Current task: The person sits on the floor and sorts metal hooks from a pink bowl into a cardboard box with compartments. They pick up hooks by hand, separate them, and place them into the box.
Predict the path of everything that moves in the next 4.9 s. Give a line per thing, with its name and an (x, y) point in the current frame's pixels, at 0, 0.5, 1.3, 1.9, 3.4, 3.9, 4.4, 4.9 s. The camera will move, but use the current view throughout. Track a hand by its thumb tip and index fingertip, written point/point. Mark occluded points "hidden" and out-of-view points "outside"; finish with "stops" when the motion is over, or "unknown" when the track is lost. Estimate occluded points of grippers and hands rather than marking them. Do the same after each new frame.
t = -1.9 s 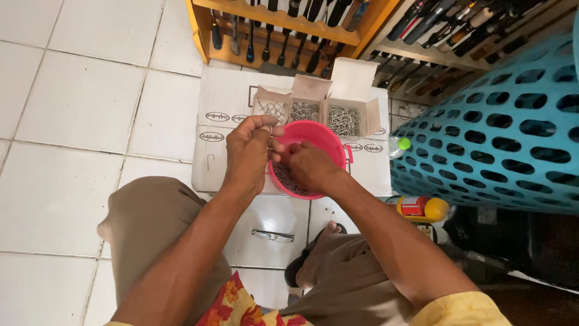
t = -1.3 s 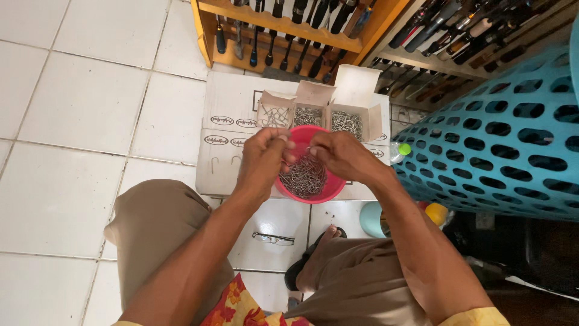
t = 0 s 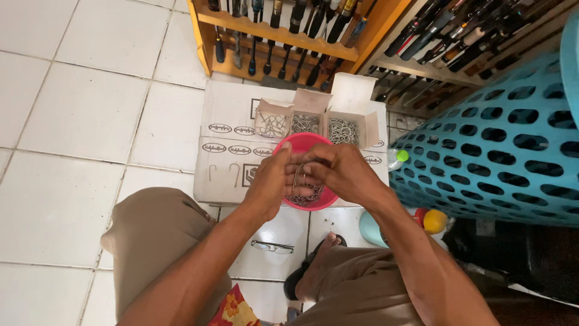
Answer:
silver metal fishing hook: (294, 177) (296, 179) (275, 157) (267, 152) (284, 161) hidden hidden hidden
silver metal fishing hook: (299, 172) (301, 174) (334, 124) hidden hidden hidden hidden hidden
left hand: (288, 144)/(310, 161) (290, 145)/(313, 163) (276, 154)/(282, 141) (263, 143)/(270, 133) (284, 151)/(291, 148) (290, 157)/(299, 153) (317, 170)/(315, 168) (299, 168)/(303, 172)
right hand: (305, 168)/(297, 165) (311, 171)/(302, 169) (331, 120)/(330, 117) (311, 134)/(304, 132) (316, 171)/(308, 165) (326, 155)/(318, 151) (324, 153)/(318, 148) (327, 149)/(318, 148)

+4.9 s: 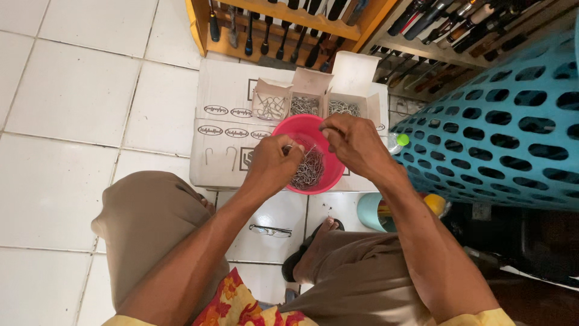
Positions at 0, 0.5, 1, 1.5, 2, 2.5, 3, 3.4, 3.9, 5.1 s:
silver metal fishing hook: hidden hidden hidden (295, 148) (292, 147) (262, 149) (258, 145) (270, 149) hidden hidden
silver metal fishing hook: (312, 147) (300, 143) (304, 144) (300, 144) (304, 134) hidden hidden hidden hidden hidden
left hand: (299, 151)/(302, 155) (295, 148)/(295, 158) (300, 143)/(307, 153) (285, 123)/(306, 137) (284, 124)/(299, 134) (259, 124)/(274, 129) (256, 122)/(272, 129) (269, 128)/(283, 137) (270, 133)/(281, 137) (297, 143)/(301, 140)
right hand: (327, 130)/(318, 130) (314, 148)/(305, 146) (311, 148)/(301, 139) (307, 144)/(303, 139) (308, 133)/(302, 128) (321, 95)/(315, 90) (301, 144)/(295, 145) (288, 158)/(292, 163) (314, 149)/(311, 152) (316, 152)/(311, 157)

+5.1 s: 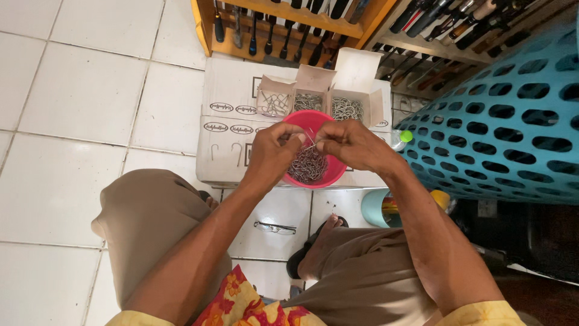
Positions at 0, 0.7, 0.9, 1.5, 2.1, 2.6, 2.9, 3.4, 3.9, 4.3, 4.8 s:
silver metal fishing hook: (309, 143) (307, 138) (312, 138) (320, 131) (323, 132) (315, 132) (310, 138) (305, 136) stops
left hand: (300, 138)/(304, 135) (305, 143)/(304, 145) (306, 142)/(308, 142) (305, 143)/(307, 137) (313, 148)/(315, 142) (313, 143)/(312, 140) (308, 141)/(308, 139) (299, 132)/(300, 134) (295, 134)/(297, 138) (294, 135)/(294, 135) (293, 132)/(298, 133)
right hand: (318, 146)/(314, 151) (312, 141)/(305, 139) (320, 141)/(313, 142) (326, 130)/(324, 127) (326, 131)/(324, 126) (319, 130)/(315, 129) (317, 148)/(316, 150) (313, 140)/(321, 148) stops

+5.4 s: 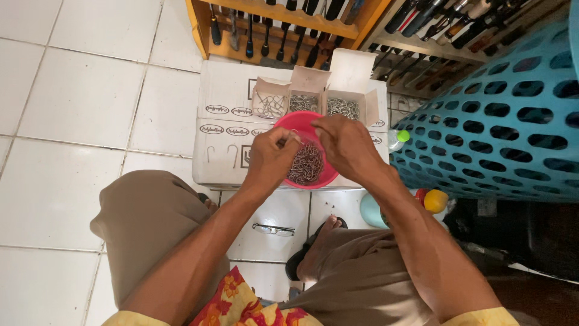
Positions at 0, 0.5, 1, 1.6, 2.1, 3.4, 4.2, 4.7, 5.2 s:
silver metal fishing hook: hidden (295, 147) (284, 139) (279, 138) (248, 125) (157, 126) (174, 140) (200, 135) (304, 207)
silver metal fishing hook: (307, 134) (314, 136) (289, 135) (284, 134) (288, 104) hidden hidden hidden hidden
left hand: (297, 143)/(300, 146) (292, 144)/(300, 139) (283, 132)/(287, 122) (276, 131)/(282, 120) (244, 114)/(247, 103) (155, 115)/(150, 98) (179, 133)/(187, 125) (196, 131)/(210, 131) (291, 201)/(322, 199)
right hand: (319, 132)/(311, 126) (314, 126)/(307, 127) (291, 137)/(287, 135) (287, 137)/(285, 135) (291, 107)/(288, 104) (410, 208)/(405, 204) (351, 183)/(353, 166) stops

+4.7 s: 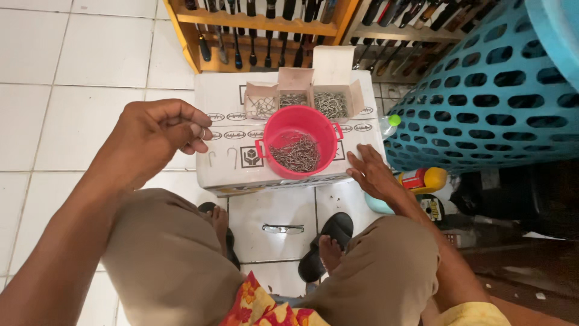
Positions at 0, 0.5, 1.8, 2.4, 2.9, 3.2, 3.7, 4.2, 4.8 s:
silver metal fishing hook: (200, 134) (293, 175) (245, 136) (256, 135) (271, 138) (278, 139) (281, 138) (284, 137) hidden
silver metal fishing hook: hidden hidden hidden hidden (304, 142) (301, 137) (290, 134) (289, 136) (253, 108)
left hand: (195, 130)/(208, 129) (281, 170)/(309, 166) (240, 134)/(248, 128) (251, 131)/(259, 128) (272, 135)/(279, 132) (280, 132)/(286, 129) (280, 136)/(289, 126) (286, 136)/(295, 127) (250, 111)/(256, 110)
right hand: (351, 171)/(349, 156) (351, 168)/(349, 154) (297, 154)/(295, 147) (298, 151)/(299, 151) (311, 139)/(302, 142) (308, 136)/(304, 137) (300, 130)/(292, 123) (294, 132)/(285, 128) (303, 119)/(298, 122)

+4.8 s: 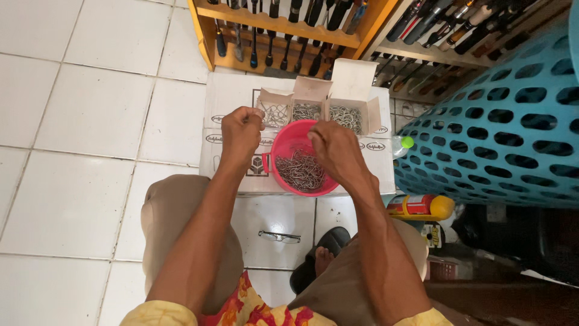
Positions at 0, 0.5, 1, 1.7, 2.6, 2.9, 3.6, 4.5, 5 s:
silver metal fishing hook: hidden hidden hidden hidden (285, 130) (297, 140) (298, 140) (290, 139) (287, 139)
silver metal fishing hook: hidden hidden hidden hidden (305, 140) (308, 142) (307, 132) (296, 136) (299, 123)
left hand: (258, 119)/(265, 117) (263, 114)/(267, 111) (265, 117)/(264, 108) (265, 109)/(273, 108) (281, 128)/(292, 121) (295, 139)/(303, 133) (301, 135)/(307, 138) (285, 116)/(298, 122) (287, 126)/(297, 123)
right hand: (313, 134)/(308, 136) (309, 149)/(309, 154) (301, 152)/(298, 154) (303, 165)/(298, 161) (318, 137)/(306, 135) (320, 139)/(309, 138) (311, 132)/(308, 127) (299, 131)/(295, 125) (306, 118)/(306, 107)

